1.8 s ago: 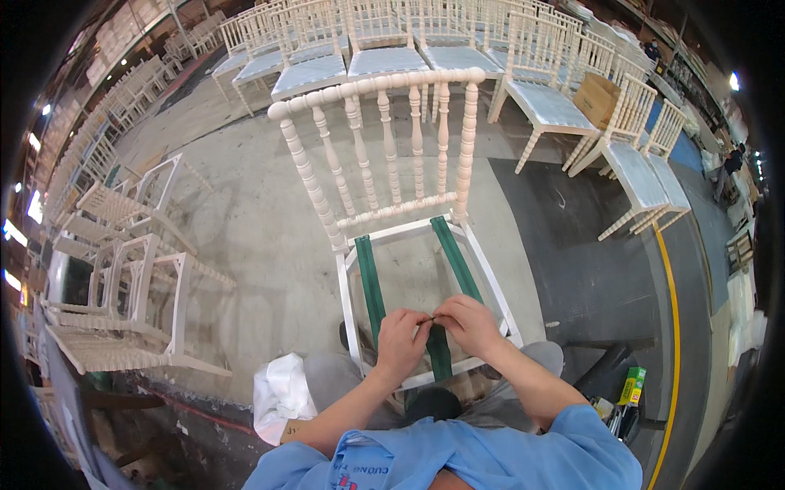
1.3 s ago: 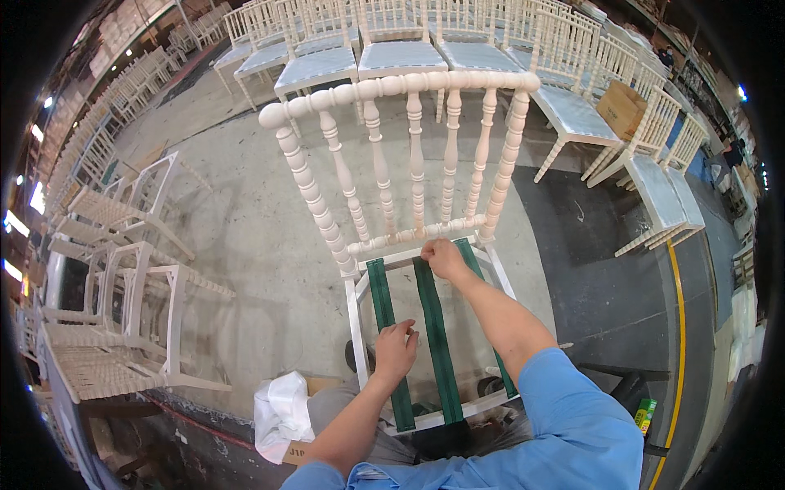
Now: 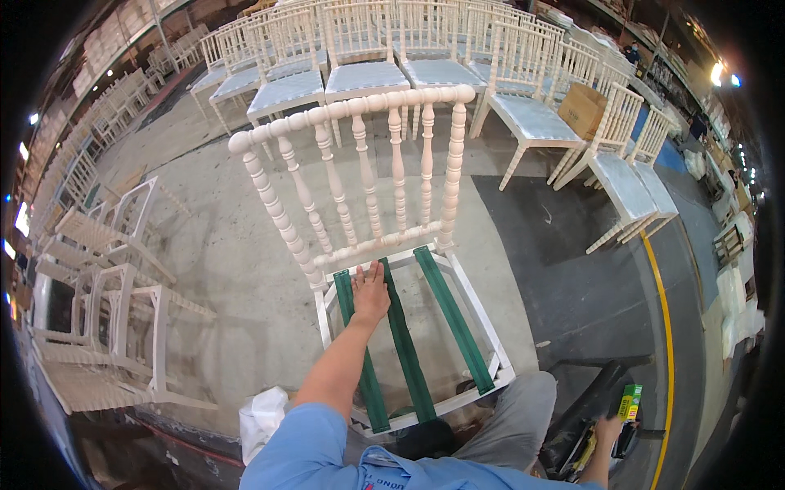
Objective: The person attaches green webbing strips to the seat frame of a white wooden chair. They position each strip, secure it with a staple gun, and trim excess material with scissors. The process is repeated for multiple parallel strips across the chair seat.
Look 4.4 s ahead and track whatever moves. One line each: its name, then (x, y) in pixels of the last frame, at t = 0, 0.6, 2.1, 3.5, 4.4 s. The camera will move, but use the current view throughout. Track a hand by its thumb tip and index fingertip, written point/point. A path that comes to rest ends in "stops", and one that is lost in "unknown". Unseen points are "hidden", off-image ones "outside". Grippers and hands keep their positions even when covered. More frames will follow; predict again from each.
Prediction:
yellow pneumatic staple gun: (586, 451) (589, 444) (383, 281) (379, 283) (408, 288)
right hand: (603, 411)/(611, 412) (587, 438)/(591, 432) (385, 264)/(391, 267) (377, 267)/(384, 272) (403, 263)/(411, 267)

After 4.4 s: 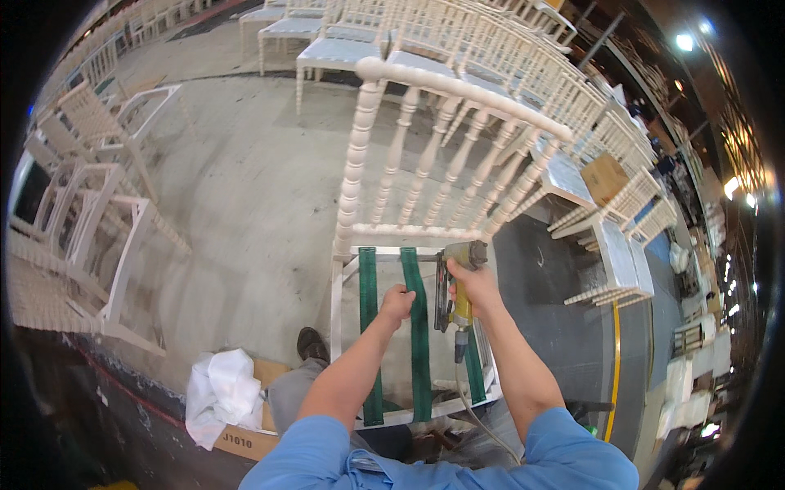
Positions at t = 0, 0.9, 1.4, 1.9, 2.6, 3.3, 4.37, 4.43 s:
green webbing strip: (420, 337) (410, 332) (414, 330) (415, 340) (405, 313) (407, 316) (386, 326) (385, 326)
yellow pneumatic staple gun: (459, 284) (565, 470) (546, 472) stops
left hand: (416, 291)/(414, 291) (410, 390)/(418, 397) (419, 386)/(428, 392) (431, 418)/(436, 430) (422, 400)/(395, 388) (422, 400)/(397, 391) (417, 412)/(399, 401) (414, 412)/(400, 401)
right hand: (448, 259)/(449, 266) (572, 454)/(568, 454) (558, 467)/(561, 467) (441, 406)/(441, 405) (402, 397)/(408, 394) (420, 379)/(407, 381) (402, 380)/(398, 380) (400, 378)/(397, 379)

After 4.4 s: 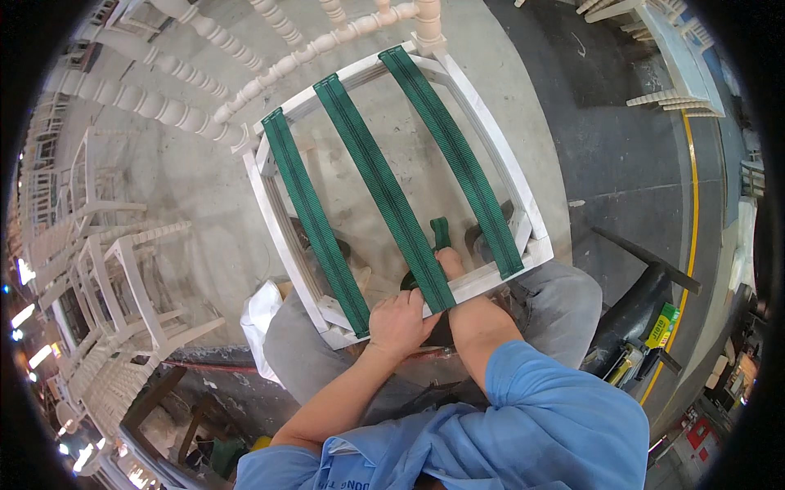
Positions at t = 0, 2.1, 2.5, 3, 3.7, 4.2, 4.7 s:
yellow pneumatic staple gun: (623, 365) (623, 365) (614, 353) (633, 392) (483, 332) (476, 331) (528, 363)
left hand: (439, 312)/(417, 300) (427, 270)/(428, 276) (431, 268)/(431, 276) (436, 271)/(431, 277) (442, 273)/(443, 284) (442, 274)/(444, 284) (432, 263)/(437, 271)
right hand: (435, 241)/(431, 245) (603, 345)/(604, 345) (606, 356)/(614, 356) (623, 386)/(635, 358) (457, 319)/(471, 316) (448, 324)/(463, 314) (508, 348)/(512, 340)

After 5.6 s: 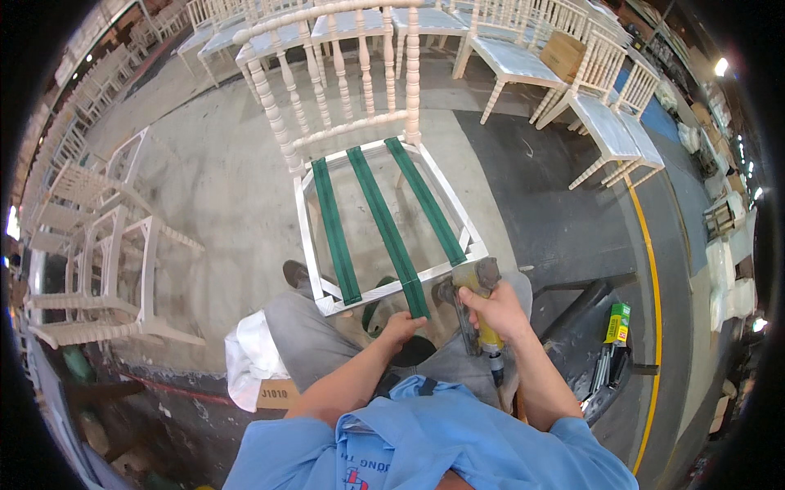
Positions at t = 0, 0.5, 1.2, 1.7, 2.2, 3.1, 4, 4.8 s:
yellow pneumatic staple gun: (481, 306) (440, 289) (426, 285) (458, 280) (537, 309) (534, 338) (506, 318) (501, 308)
strip of metal staples: hidden hidden hidden hidden (630, 376) (606, 377) (549, 312) hidden
left hand: (426, 315)/(423, 312) (401, 252)/(409, 259) (400, 253)/(409, 258) (396, 261)/(398, 265) (474, 303)/(497, 312) (511, 339)/(514, 314) (507, 337)/(500, 299) (495, 314)/(502, 303)
right hand: (459, 292)/(463, 297) (425, 281)/(434, 285) (415, 282)/(429, 290) (457, 266)/(460, 273) (545, 279)/(502, 273) (590, 391)/(590, 392) (517, 323)/(517, 322) (519, 263)/(489, 284)

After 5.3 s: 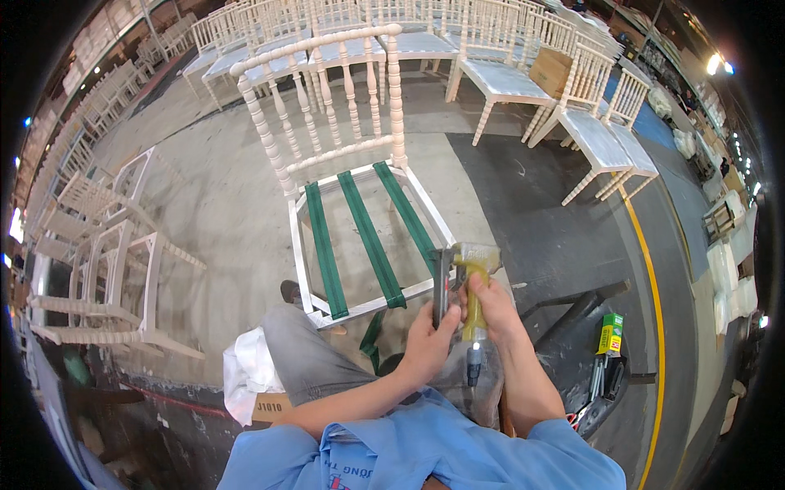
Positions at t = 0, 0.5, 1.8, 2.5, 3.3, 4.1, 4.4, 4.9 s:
yellow pneumatic staple gun: (467, 290) (512, 311) (418, 302) (408, 300) (591, 349) (570, 367) stops
red-handled scissors: (578, 416) (578, 416) (578, 416) (578, 416) (578, 416) (574, 417) (573, 443) (476, 296)
left hand: (460, 314)/(459, 307) (473, 337)/(482, 316) (386, 267)/(393, 273) (384, 263)/(393, 271) (388, 302)/(380, 302) (382, 307)/(375, 307) (381, 303)/(388, 306) (373, 282)/(380, 286)
right hand: (478, 269)/(466, 287) (526, 304)/(504, 293) (405, 299)/(415, 299) (395, 300)/(406, 304) (588, 327)/(586, 333) (560, 426)/(568, 428) (570, 444)/(575, 440) (475, 332)/(479, 296)

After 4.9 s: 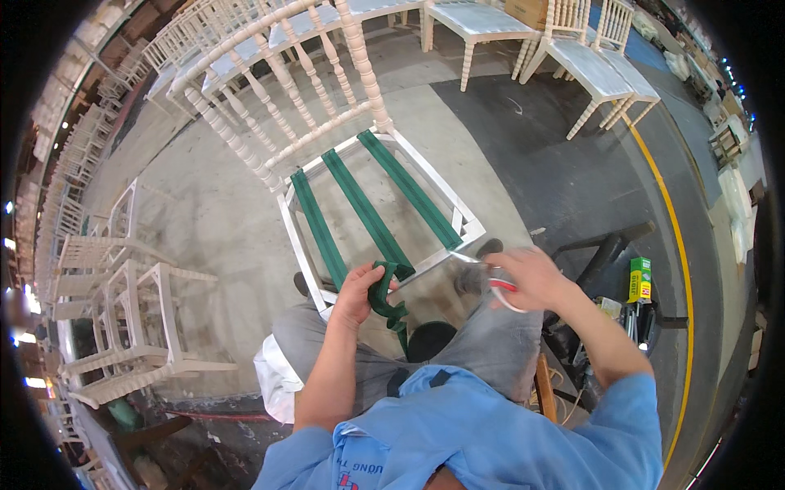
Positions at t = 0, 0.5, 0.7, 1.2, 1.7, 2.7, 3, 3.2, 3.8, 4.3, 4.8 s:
green webbing strip: hidden hidden (370, 283) (394, 288) (426, 297) (348, 271) (395, 288) (386, 292) (383, 292) (375, 276) (371, 252)
red-handled scissors: (493, 274) (435, 263) (463, 250) (616, 363) (618, 382) (618, 382) hidden hidden hidden hidden hidden
left hand: (381, 267)/(389, 269) (389, 271)/(397, 270) (365, 268)/(374, 263) (394, 282)/(398, 277) (422, 299)/(425, 293) (323, 253)/(330, 238) (405, 306)/(409, 300) (370, 294)/(373, 283) (361, 279)/(363, 276) (353, 255)/(347, 251) (331, 214)/(323, 203)
right hand: (499, 302)/(497, 263) (446, 273)/(431, 260) (453, 259)/(448, 242) (603, 357)/(618, 355) (612, 330)/(624, 318) (431, 317)/(421, 294) (391, 273)/(388, 275) (390, 282)/(388, 281) (382, 271)/(377, 262) (366, 244)/(363, 238) (330, 188)/(333, 187)

